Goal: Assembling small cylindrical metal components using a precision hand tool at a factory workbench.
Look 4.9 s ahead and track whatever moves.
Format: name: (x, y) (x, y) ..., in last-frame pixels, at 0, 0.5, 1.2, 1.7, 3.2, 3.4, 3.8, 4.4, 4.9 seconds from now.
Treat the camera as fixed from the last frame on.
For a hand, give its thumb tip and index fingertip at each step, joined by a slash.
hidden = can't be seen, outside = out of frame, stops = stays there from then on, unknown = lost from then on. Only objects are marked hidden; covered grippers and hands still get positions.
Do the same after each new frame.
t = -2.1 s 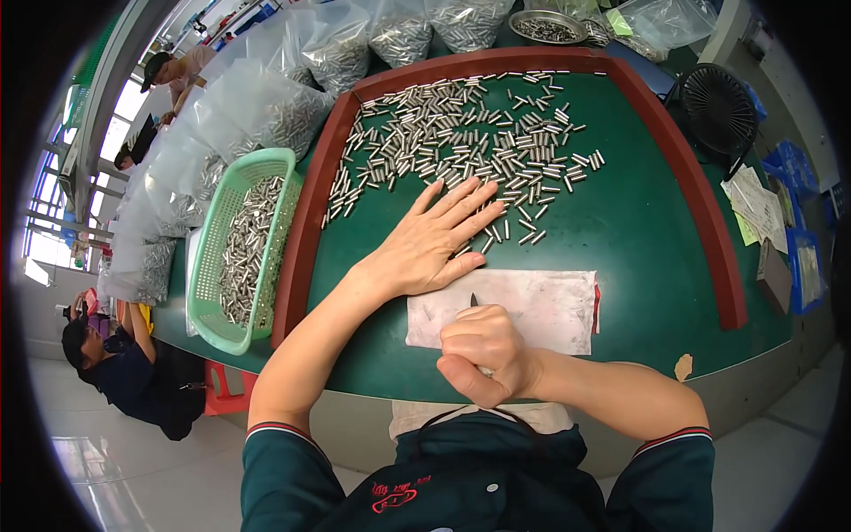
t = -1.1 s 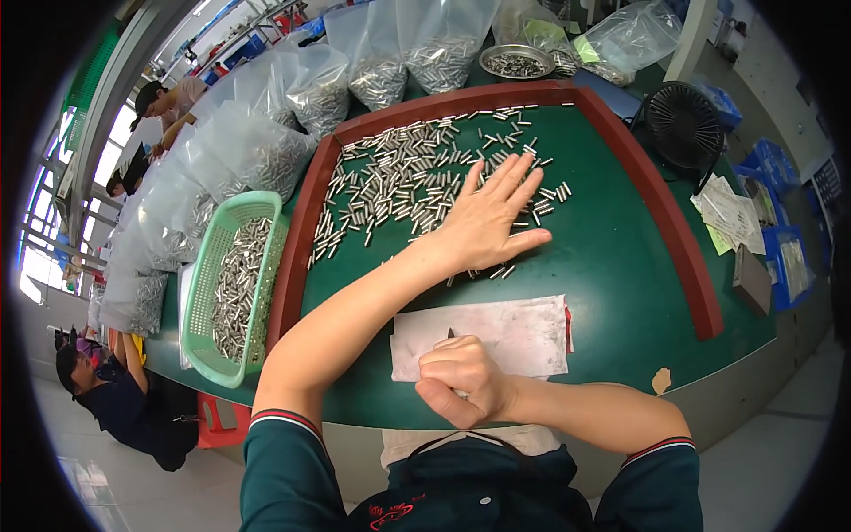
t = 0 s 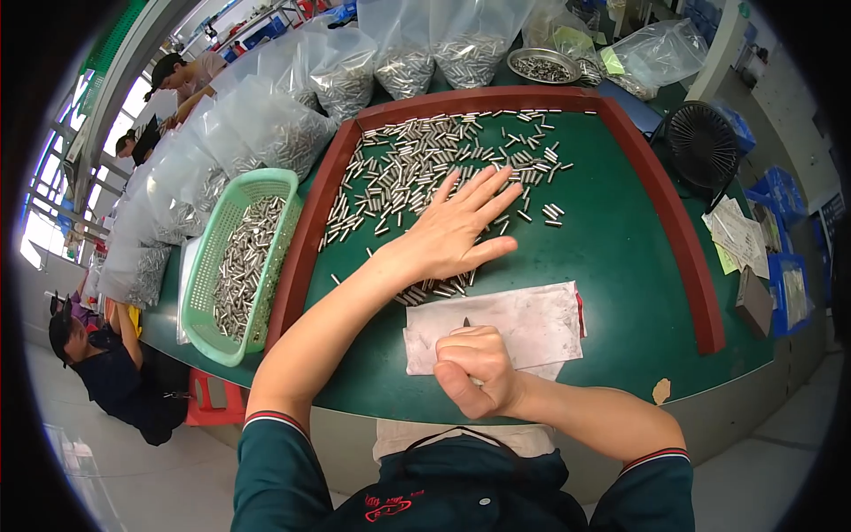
small metal blade tool: (467, 323) (463, 324) (459, 325) (459, 324) hidden (445, 332) (467, 316) (458, 318) (460, 321)
pile of small metal cylinders: (428, 173) (422, 181) (427, 205) (430, 206) (421, 209) stops
small metal cylinder: hidden hidden hidden hidden (314, 324) (317, 320) (366, 323) (449, 326) (450, 327)
left hand: (507, 246)/(514, 186) (546, 220)/(530, 161) (451, 165)/(435, 128) (452, 178)/(431, 144) (318, 337)/(311, 323) (320, 329)/(312, 323) (393, 340)/(389, 335) (437, 333)/(435, 328) (438, 335)/(434, 330)
right hand: (431, 369)/(457, 378) (431, 371)/(455, 379) (429, 372)/(451, 383) (433, 366)/(458, 378) (451, 345)/(471, 363) (462, 338)/(478, 361) (524, 266)/(521, 320) (522, 248)/(517, 311) (516, 249)/(510, 307)

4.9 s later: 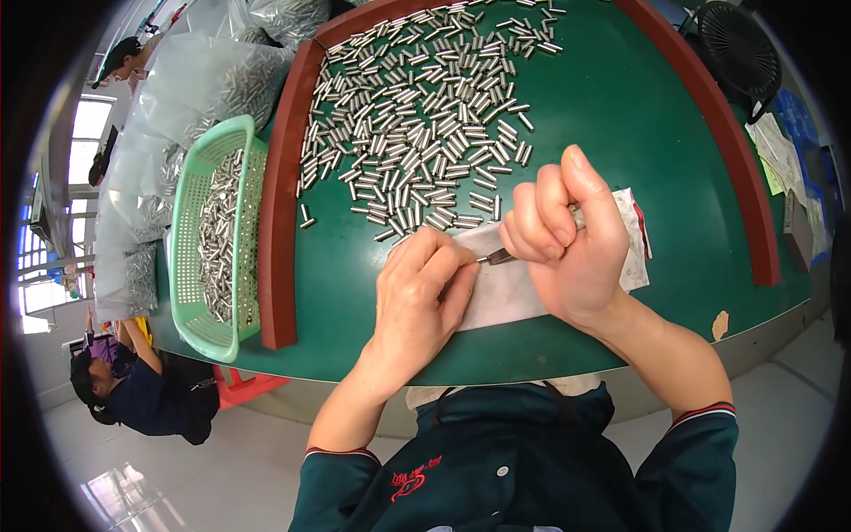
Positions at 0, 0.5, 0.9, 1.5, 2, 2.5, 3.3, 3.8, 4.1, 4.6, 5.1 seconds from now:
small metal cylinder: (481, 259) (483, 260) (479, 260) (440, 257) (408, 253) hidden hidden hidden hidden hidden hidden
small metal cylinder: (384, 235) (384, 235) (384, 235) (384, 235) (395, 244) (404, 251) (482, 257) (481, 260) (483, 259) (485, 261) (381, 269)
left hand: (467, 272)/(461, 267) (466, 268)/(465, 266) (465, 268)/(461, 268) (425, 257)/(447, 243) (380, 231)/(413, 243) (386, 263)/(374, 261) (468, 268)/(459, 267) (466, 270)/(454, 271) (467, 269)/(456, 270) (470, 271)/(458, 274) (362, 280)/(365, 269)
right hand: (569, 150)/(569, 231) (564, 153)/(564, 234) (516, 156)/(528, 243) (552, 153)/(558, 227) (553, 154)/(559, 231) (554, 151)/(561, 226) (566, 147)/(573, 224) (561, 148)/(568, 226) (562, 148)/(570, 225) (543, 161)/(549, 241) (549, 163)/(562, 240)

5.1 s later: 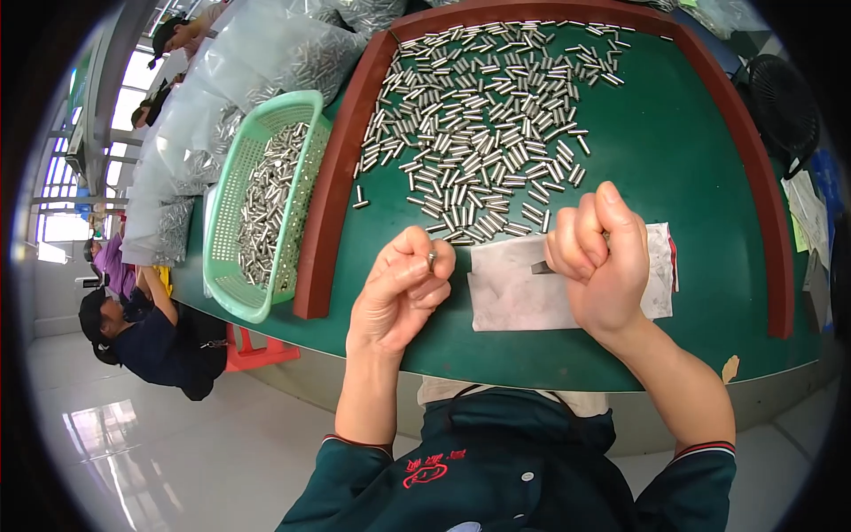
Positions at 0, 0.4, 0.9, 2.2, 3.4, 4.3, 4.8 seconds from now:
small metal cylinder: (431, 258) (389, 265) hidden hidden hidden hidden hidden
small metal cylinder: (436, 227) (436, 227) (463, 242) (522, 276) (423, 247) hidden hidden
small metal cylinder: hidden hidden hidden (454, 235) (454, 235) (493, 262) (515, 278)
left hand: (414, 264)/(418, 254) (428, 252)/(427, 251) (456, 252)/(453, 240) (509, 285)/(504, 278) (403, 234)/(424, 235) (518, 291)/(518, 286) (504, 287)/(495, 280)

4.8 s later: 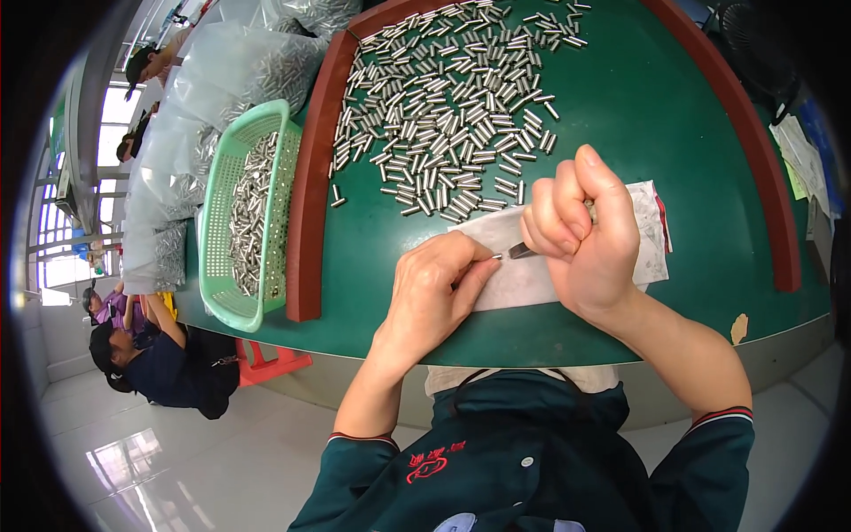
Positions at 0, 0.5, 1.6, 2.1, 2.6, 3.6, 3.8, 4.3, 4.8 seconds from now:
small metal blade tool: (521, 250) (513, 251) (502, 255) (506, 252) (505, 254) hidden hidden (502, 256) (514, 254)
small metal cylinder: (496, 257) (497, 256) (419, 231) hidden hidden hidden hidden hidden hidden
small metal cylinder: (410, 210) (410, 210) (410, 210) (410, 210) (419, 218) (496, 251) (498, 250) (497, 248) (417, 233)
left hand: (488, 267)/(477, 261) (489, 267)/(477, 264) (409, 228)/(431, 214) (381, 220)/(386, 229) (412, 235)/(405, 229) (481, 258)/(476, 252) (482, 259)/(478, 254) (480, 260)/(476, 257) (407, 236)/(412, 231)
right hand: (580, 150)/(583, 226) (570, 152)/(576, 227) (565, 161)/(573, 237) stops

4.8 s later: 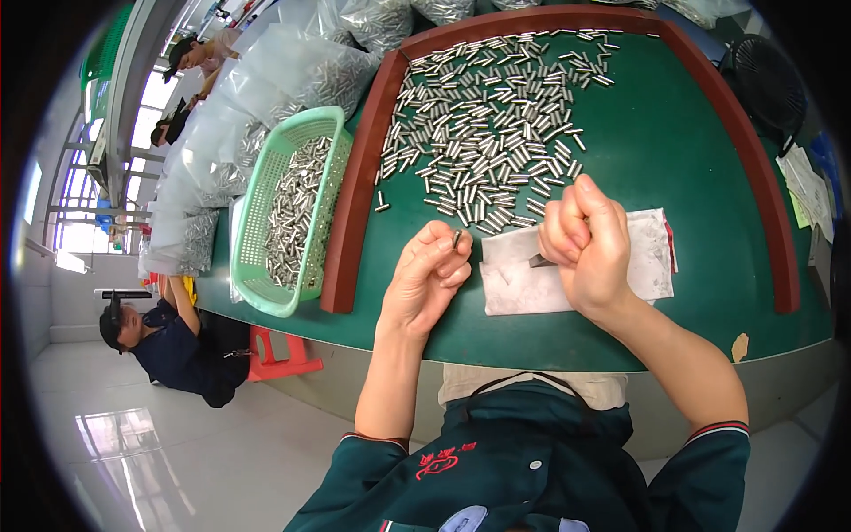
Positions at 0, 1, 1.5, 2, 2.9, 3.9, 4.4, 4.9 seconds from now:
small metal cylinder: (382, 207) (386, 213) (519, 266) (521, 267) (521, 264) hidden hidden hidden
left hand: (447, 241)/(452, 237) (381, 219)/(375, 224) (505, 275)/(503, 270) (507, 275)/(505, 267) (507, 277)/(504, 272) (408, 218)/(405, 215) (371, 206)/(375, 203) (379, 222)/(373, 217)

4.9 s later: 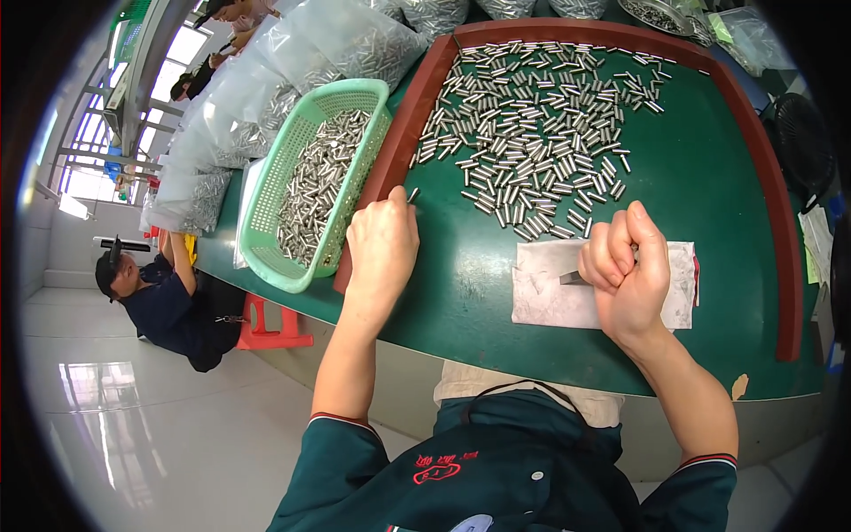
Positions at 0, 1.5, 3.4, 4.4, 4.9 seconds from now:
small metal cylinder: (412, 196) (524, 264) (557, 274) (512, 242) (471, 241)
left hand: (409, 208)/(402, 202) (513, 272)/(511, 274) (543, 278)/(540, 274) (499, 240)/(518, 228) (461, 213)/(488, 223)

